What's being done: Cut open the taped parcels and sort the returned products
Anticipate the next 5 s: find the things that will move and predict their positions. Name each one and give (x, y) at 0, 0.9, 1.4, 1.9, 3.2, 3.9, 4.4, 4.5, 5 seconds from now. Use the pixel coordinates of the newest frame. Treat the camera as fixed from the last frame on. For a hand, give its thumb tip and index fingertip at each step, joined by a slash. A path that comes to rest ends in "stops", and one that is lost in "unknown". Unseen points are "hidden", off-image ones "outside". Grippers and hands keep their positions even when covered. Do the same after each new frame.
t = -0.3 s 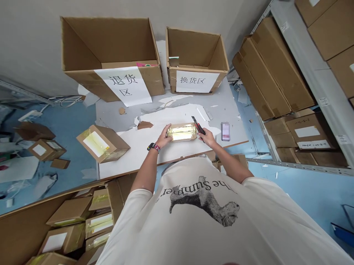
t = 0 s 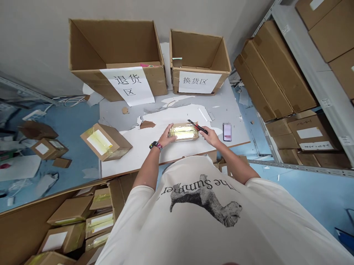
red and black utility knife: (199, 127) (187, 123) (187, 124) (186, 124) (183, 130) (181, 131) (183, 131) (187, 130) (187, 128)
left hand: (176, 137)/(173, 124) (176, 135)/(173, 123) (176, 136)/(172, 127) (172, 133)/(171, 129) (174, 136)/(172, 130) stops
right hand: (199, 131)/(199, 130) (190, 127)/(190, 127) (190, 128)/(188, 127) (189, 128)/(187, 126) (186, 132)/(183, 130) (188, 132)/(184, 130) (189, 133)/(186, 131) (192, 132)/(189, 131) (192, 130)/(190, 129)

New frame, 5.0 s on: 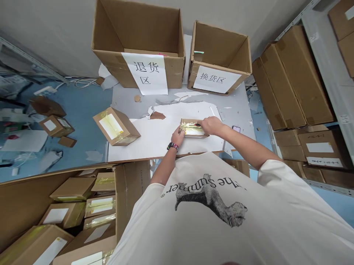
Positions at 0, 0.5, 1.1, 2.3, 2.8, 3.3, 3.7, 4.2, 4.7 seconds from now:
red and black utility knife: (198, 125) (195, 125) (193, 126) (213, 131) (215, 133) (217, 133) (218, 134) (230, 136) (218, 122)
left hand: (183, 131)/(182, 126) (183, 131)/(182, 126) (183, 132)/(181, 126) (183, 132)/(182, 127) (200, 138)/(199, 121) (201, 138)/(199, 121) (201, 138)/(199, 121) (201, 138)/(202, 126) (198, 135)/(199, 124)
right hand: (203, 128)/(200, 126) (198, 128)/(196, 126) (197, 128)/(193, 128) (221, 134)/(218, 133) (222, 137)/(218, 134) (222, 135)/(219, 133) (222, 136)/(219, 134) (234, 139)/(231, 137) (215, 124)/(215, 125)

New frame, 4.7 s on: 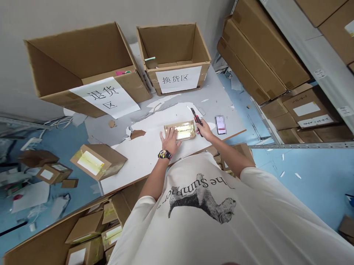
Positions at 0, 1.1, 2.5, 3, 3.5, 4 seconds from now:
red and black utility knife: (197, 120) (194, 120) (201, 137) (199, 140) (200, 140) (204, 134)
left hand: (182, 140)/(180, 129) (188, 140)/(186, 133) (189, 138)/(189, 136) (189, 140)/(189, 138) (188, 138)/(189, 137) (185, 133)/(187, 124)
right hand: (194, 123)/(196, 123) (189, 128)/(192, 124) (202, 140)/(201, 141) (199, 143)/(202, 145) (200, 144)/(203, 146) (207, 135)/(205, 137)

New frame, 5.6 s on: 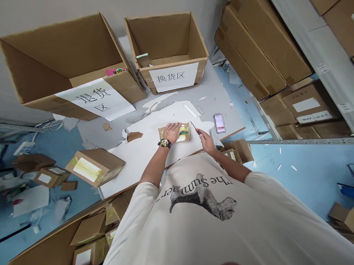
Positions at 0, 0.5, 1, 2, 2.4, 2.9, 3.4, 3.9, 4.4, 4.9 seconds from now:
small cardboard parcel with yellow tape: (174, 133) (174, 133) (174, 133) (174, 135) (176, 134) (182, 132) stops
red and black utility knife: hidden (197, 135) (196, 133) (180, 126) (151, 140) (165, 142) stops
left hand: (181, 130)/(183, 124) (181, 129)/(183, 123) (181, 129)/(183, 124) (181, 129)/(181, 127) (152, 137)/(153, 138) (166, 141)/(166, 142) (167, 145)/(167, 142) (164, 148)/(166, 143) stops

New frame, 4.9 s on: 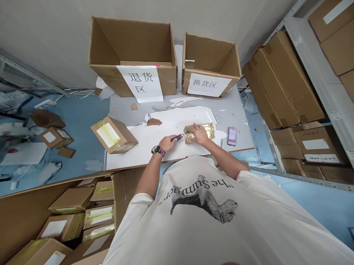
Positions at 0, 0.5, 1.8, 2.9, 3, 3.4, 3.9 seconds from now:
red and black utility knife: (179, 138) (178, 137) (169, 137) (178, 140) (175, 138) (168, 132) (169, 137)
left hand: (177, 140)/(179, 138) (177, 139)/(179, 139) (171, 141)/(170, 135) (177, 144)/(177, 137) (172, 140)/(171, 133) (166, 138)/(164, 132) (168, 145)/(167, 136)
right hand: (191, 139)/(190, 135) (191, 136)/(189, 135) (193, 133)/(187, 127) (195, 132)/(187, 127) (195, 132)/(188, 128) (193, 132)/(189, 126) (215, 130)/(215, 124)

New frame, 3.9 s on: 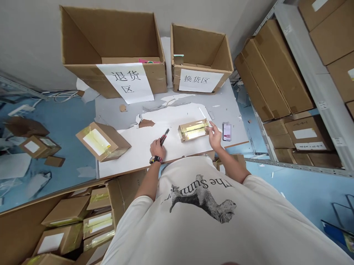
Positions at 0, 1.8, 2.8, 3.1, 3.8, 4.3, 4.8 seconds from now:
small cardboard parcel with yellow tape: (194, 130) (191, 124) (188, 129) (190, 129) (190, 131) (193, 129) (193, 130)
red and black utility knife: (164, 138) (162, 140) (162, 140) (162, 140) (160, 141) (170, 122) (211, 117)
left hand: (164, 146)/(161, 137) (182, 133)/(177, 122) (181, 132)/(178, 130) unknown
right hand: (210, 128)/(210, 121) (204, 121)/(201, 120) (198, 132)/(198, 128) (200, 136)/(200, 126) (207, 135)/(204, 130) (203, 123)/(201, 120) (206, 122)/(205, 120)

